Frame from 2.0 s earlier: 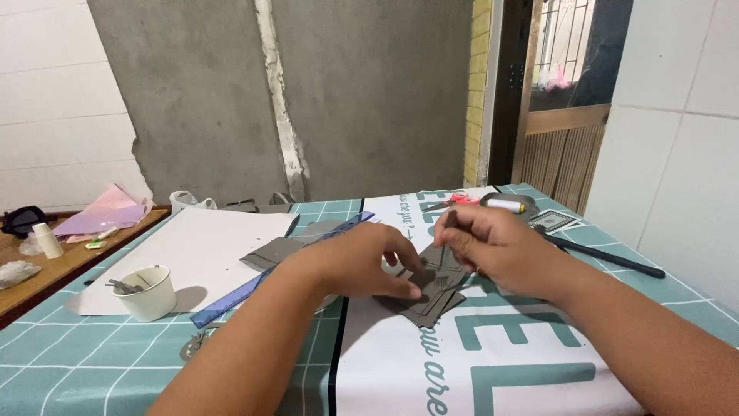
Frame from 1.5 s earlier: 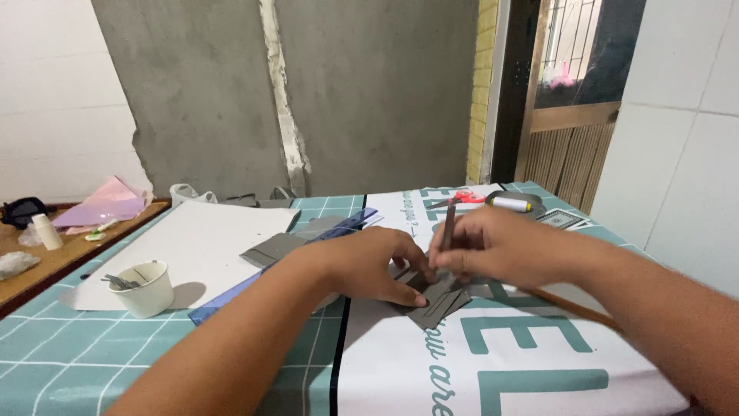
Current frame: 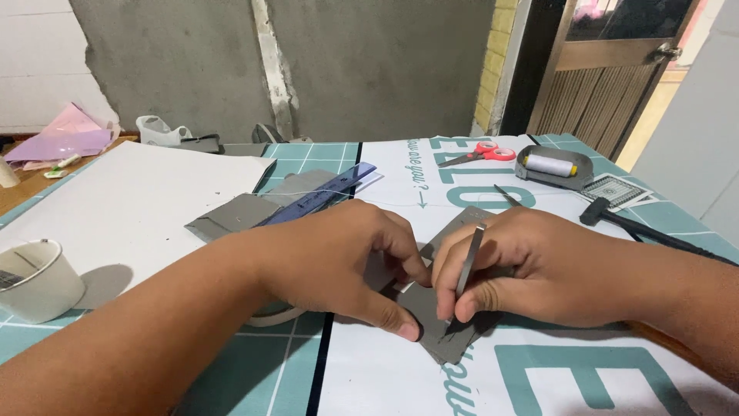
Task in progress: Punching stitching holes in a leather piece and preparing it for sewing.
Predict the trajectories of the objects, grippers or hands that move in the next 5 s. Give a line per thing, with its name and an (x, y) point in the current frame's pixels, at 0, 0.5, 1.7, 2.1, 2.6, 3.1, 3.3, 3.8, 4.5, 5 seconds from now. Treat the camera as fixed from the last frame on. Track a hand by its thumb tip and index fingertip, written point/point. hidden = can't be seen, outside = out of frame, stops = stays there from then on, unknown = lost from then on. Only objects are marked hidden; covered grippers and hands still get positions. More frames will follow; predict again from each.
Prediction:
metal stitching chisel: (465, 275) (458, 281) (455, 281) (447, 273) (448, 279) (444, 277) (443, 275) (440, 264) (444, 262) (435, 253)
small black hammer: (652, 235) (652, 235) (652, 235) (652, 235) (652, 235) (652, 235) (652, 235) (652, 235) (643, 222) (492, 223)
gray leather wallet piece: (445, 295) (439, 295) (438, 298) (427, 301) (427, 301) (444, 312) (443, 308) (469, 285) stops
left hand: (415, 330)/(429, 297) (421, 326)/(430, 302) (423, 324)/(427, 299) (437, 225)/(459, 211) (470, 290)/(472, 268) (457, 286)/(455, 275) (462, 287)/(456, 273) (451, 261)/(419, 269) (454, 272)/(431, 274) (443, 271)/(437, 266)
right hand: (450, 311)/(442, 319) (444, 315)/(439, 326) (446, 324)/(435, 328) (439, 317)/(432, 319) (430, 318)/(450, 322) (472, 362)/(457, 322) (448, 345)/(439, 317) (544, 233)/(553, 238) (685, 249)/(712, 257) (527, 299)/(509, 247)

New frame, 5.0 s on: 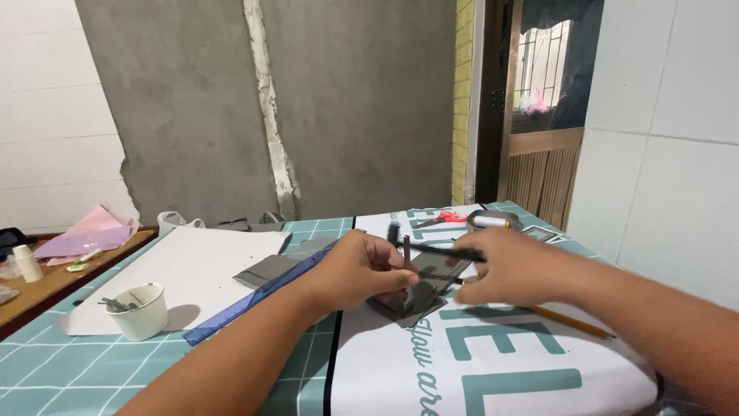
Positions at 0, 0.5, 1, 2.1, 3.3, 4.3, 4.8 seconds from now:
metal stitching chisel: (408, 272) (399, 265) (374, 258) (378, 256) stops
small black hammer: (445, 252) (432, 265) (416, 249) (428, 68) (418, 202) (422, 209) (418, 199)
gray leather wallet piece: (425, 283) (409, 291) (397, 278) (415, 273) stops
left hand: (414, 282)/(410, 281) (401, 279)/(400, 278) (381, 271)/(380, 269) (388, 267)/(378, 280) (389, 269)/(373, 281) stops
right hand: (463, 289)/(454, 263) (427, 301)/(429, 286) (420, 276)/(428, 273) (477, 106)/(468, 138) (476, 192)/(459, 205) (459, 197)/(480, 231) (485, 188)/(492, 225)

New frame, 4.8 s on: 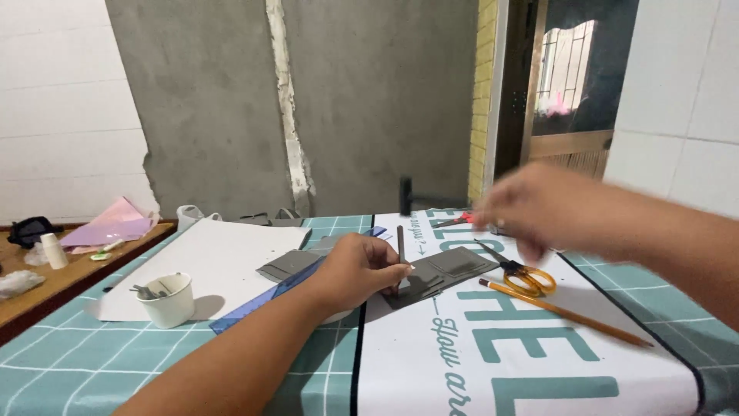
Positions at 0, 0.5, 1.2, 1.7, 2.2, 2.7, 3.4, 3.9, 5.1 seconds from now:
small black hammer: (445, 200) (437, 209) (434, 83) hidden hidden hidden (426, 204) (443, 235) hidden
right hand: (515, 190)/(521, 228) (524, 183)/(515, 188) (489, 183)/(489, 202) (505, 168)/(506, 199) (543, 142)/(520, 137) (543, 166)/(522, 159) (508, 204)/(504, 232) (526, 193)/(517, 198) (552, 109)/(543, 110)

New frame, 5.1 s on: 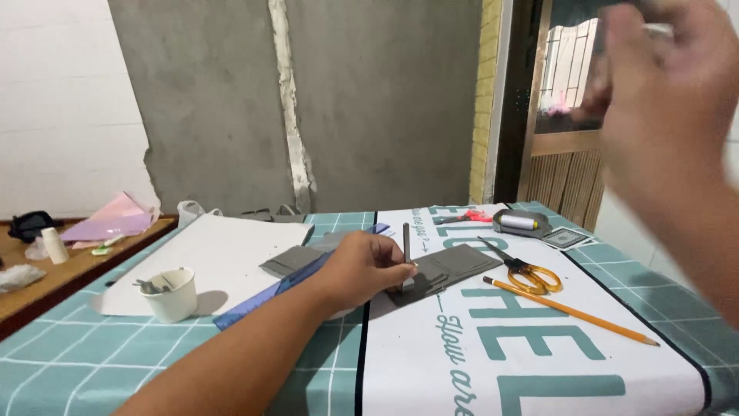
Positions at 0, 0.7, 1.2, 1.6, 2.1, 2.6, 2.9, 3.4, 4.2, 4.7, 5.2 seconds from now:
small black hammer: hidden hidden (457, 162) (457, 122) (457, 75) (446, 138) (449, 110) (454, 55) hidden hidden (464, 128)
right hand: (561, 103)/(552, 104) (515, 171)/(515, 209) (509, 142)/(507, 181) (551, 138)/(523, 128) (548, 144)/(524, 167) (532, 171)/(511, 188) (550, 135)/(524, 145) (523, 143)/(516, 174) (558, 139)/(533, 133) (579, 166)/(546, 158) (497, 167)/(490, 200)

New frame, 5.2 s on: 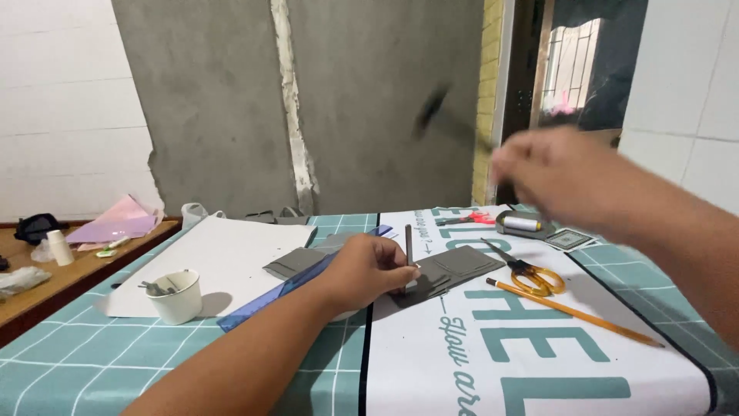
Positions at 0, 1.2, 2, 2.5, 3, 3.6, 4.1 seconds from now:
small black hammer: (464, 131) (435, 256) (449, 248) (449, 254) (450, 257) (446, 256) (447, 248)
gray leather wallet piece: (447, 272) (429, 281) stops
left hand: (417, 273)/(392, 280) (409, 268)/(413, 265) (419, 268)/(421, 269) (411, 260)/(413, 261) (416, 263)/(419, 263) (412, 257)/(414, 262) (412, 265)/(415, 268)
right hand: (497, 170)/(490, 202) (463, 256)/(457, 279) (456, 272)/(464, 279) (458, 278)/(465, 281) (456, 283)/(466, 282) (457, 292)/(463, 279) (458, 264)/(466, 273)

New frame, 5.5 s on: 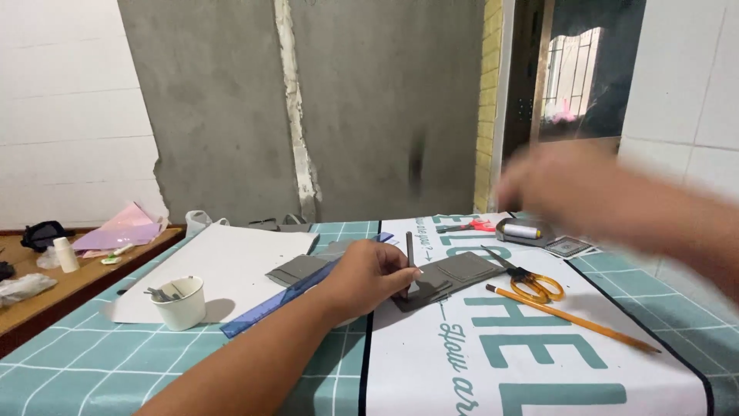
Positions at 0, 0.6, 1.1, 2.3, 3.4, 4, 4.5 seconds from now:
small black hammer: (439, 171) (475, 133) (511, 95) (518, 231) (576, 65) (456, 229) (450, 195)
right hand: (511, 184)/(511, 215) (534, 129)/(526, 167) (541, 145)/(532, 181) (542, 237)/(555, 251) (547, 158)/(532, 172) (516, 195)/(497, 226) (508, 200)/(509, 230)

